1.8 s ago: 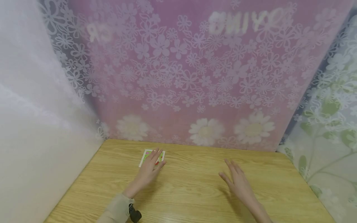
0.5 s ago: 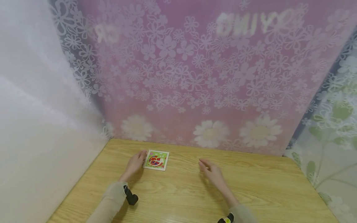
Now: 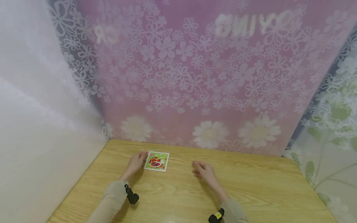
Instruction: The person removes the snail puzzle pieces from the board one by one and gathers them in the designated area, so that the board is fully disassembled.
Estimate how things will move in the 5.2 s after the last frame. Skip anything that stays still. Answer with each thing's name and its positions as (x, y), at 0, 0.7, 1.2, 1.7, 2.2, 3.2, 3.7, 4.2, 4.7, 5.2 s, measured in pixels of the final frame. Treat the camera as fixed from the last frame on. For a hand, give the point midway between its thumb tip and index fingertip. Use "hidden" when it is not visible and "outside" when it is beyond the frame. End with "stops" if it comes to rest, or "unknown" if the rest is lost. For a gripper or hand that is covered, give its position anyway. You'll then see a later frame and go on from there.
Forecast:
snail puzzle board: (157, 161) (160, 163) (164, 164) (168, 164) (170, 165) (179, 168) (183, 168) (188, 169) (193, 170) (197, 171)
left hand: (150, 152) (154, 154) (157, 155) (159, 156) (162, 158) (171, 160) (175, 161) (180, 162) (185, 163) (189, 164)
right hand: (198, 161) (189, 159) (184, 160) (186, 161) (187, 162) (196, 165) (201, 166) (205, 168) (210, 168) (214, 169)

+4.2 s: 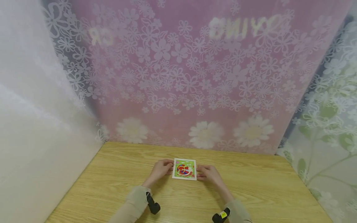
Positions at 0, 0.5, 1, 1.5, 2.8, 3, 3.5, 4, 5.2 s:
snail puzzle board: (185, 169) (189, 170) (194, 171) (195, 171) (195, 178) (196, 180) (196, 183) (196, 186) (197, 189)
left hand: (177, 162) (181, 164) (186, 164) (186, 164) (186, 172) (186, 173) (186, 177) stops
right hand: (202, 168) (206, 168) (211, 168) (211, 168) (212, 174) (213, 175) (213, 179) (214, 183) (217, 182)

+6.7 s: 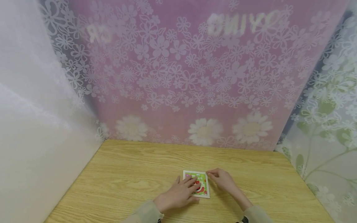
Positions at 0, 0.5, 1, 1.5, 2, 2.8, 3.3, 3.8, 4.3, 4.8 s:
green corner puzzle piece: (203, 177) (203, 177) (203, 177) (203, 177) (203, 177) (202, 176) (202, 176) (204, 173) (210, 170) (220, 169)
right hand: (211, 173) (209, 175) (209, 174) (209, 172) (209, 172) (208, 172) (206, 173) (209, 168) (216, 166) (226, 165)

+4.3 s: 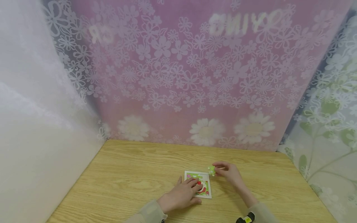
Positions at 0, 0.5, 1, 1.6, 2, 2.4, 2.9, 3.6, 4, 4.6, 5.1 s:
green corner puzzle piece: (211, 170) (222, 169) (233, 169) (249, 171) (255, 174) (257, 177) stops
right hand: (217, 166) (228, 165) (239, 166) (254, 168) (261, 171) (262, 173) (261, 174) (261, 174) (260, 166) (246, 164) (237, 165)

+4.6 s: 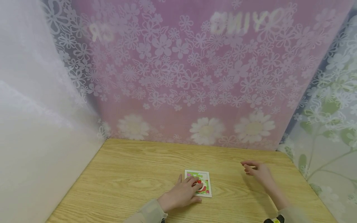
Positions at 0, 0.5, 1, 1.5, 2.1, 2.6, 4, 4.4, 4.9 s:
right hand: (246, 163) (237, 164) (229, 165) (220, 166) (210, 169) (206, 172) (203, 175) stops

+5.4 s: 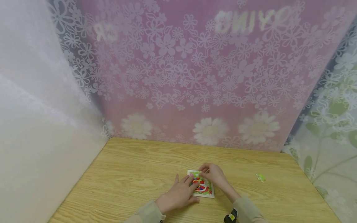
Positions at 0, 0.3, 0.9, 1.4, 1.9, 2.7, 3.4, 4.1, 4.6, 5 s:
green and red edge puzzle piece: (198, 175) (200, 172) (205, 168) (211, 168) (224, 168) (244, 169) (244, 176) stops
right hand: (203, 173) (204, 170) (211, 166) (217, 165) (229, 165) (249, 166) (248, 173) (248, 174) (250, 164) (245, 163)

